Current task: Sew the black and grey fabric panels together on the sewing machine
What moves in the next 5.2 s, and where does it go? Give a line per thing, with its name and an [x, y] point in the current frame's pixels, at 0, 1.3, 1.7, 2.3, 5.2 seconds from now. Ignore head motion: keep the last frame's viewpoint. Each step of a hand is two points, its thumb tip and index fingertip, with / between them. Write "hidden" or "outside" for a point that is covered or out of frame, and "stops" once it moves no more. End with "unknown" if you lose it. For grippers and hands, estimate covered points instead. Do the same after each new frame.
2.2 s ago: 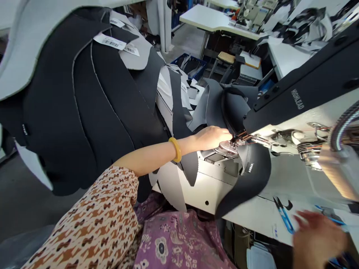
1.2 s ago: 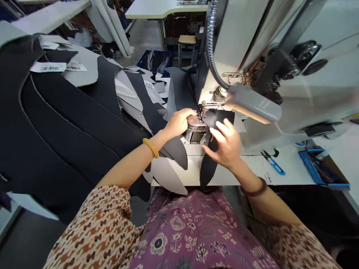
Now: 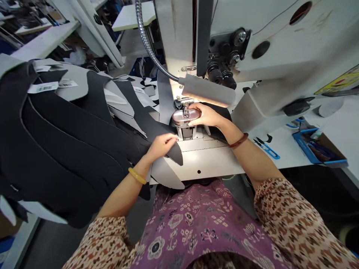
brown-handled screwdriver: hidden hidden [323, 147] [220, 119] [289, 140]
metal bobbin cover: [194, 114] [205, 113] stops
left hand: [175, 138]/[178, 139] [177, 113]/[175, 113] [170, 114]/[173, 108] [191, 125]/[192, 125] [242, 152]/[236, 157]
right hand: [189, 126]/[187, 111] [310, 144]/[309, 140] [320, 151]/[321, 154] [214, 119]/[213, 119] [306, 97]/[296, 104]

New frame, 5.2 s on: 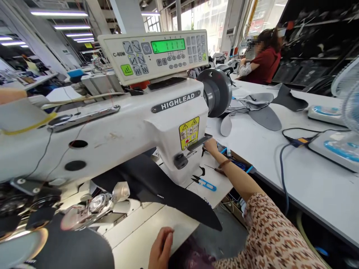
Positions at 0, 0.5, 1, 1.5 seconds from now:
left hand: [171, 225]/[174, 230] [196, 200]/[199, 206] [192, 220]/[195, 231] [189, 225]/[191, 233]
right hand: [204, 137]/[203, 143] [198, 216]/[197, 212] [204, 143]/[203, 143] [202, 150]/[199, 142]

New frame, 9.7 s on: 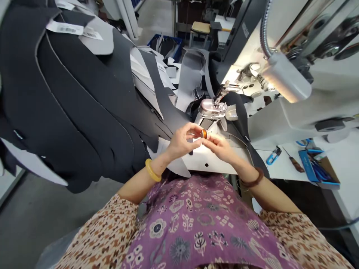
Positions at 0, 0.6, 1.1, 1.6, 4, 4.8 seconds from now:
black and grey fabric panel: [241, 126] [241, 126] [241, 126] [241, 126] [249, 130] [256, 145]
bobbin of orange thread: [204, 134] [220, 129] [225, 130] [244, 104] [224, 104] [224, 104]
left hand: [203, 141]/[203, 133] [218, 138]/[219, 132] [227, 131]/[223, 131] [226, 125]/[221, 127] [214, 133]/[217, 134] [222, 119]/[224, 124]
right hand: [205, 136]/[209, 142] [222, 138]/[224, 142] [226, 133]/[220, 128] [244, 103]/[239, 111] [241, 99]/[246, 103] [320, 94]/[329, 91]

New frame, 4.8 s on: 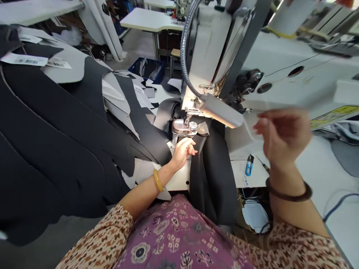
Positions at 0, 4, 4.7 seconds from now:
left hand: [192, 140]/[193, 145] [193, 152]/[197, 149] [188, 151]/[192, 153]
right hand: [252, 123]/[257, 120] [242, 128]/[238, 130] [187, 131]/[191, 136]

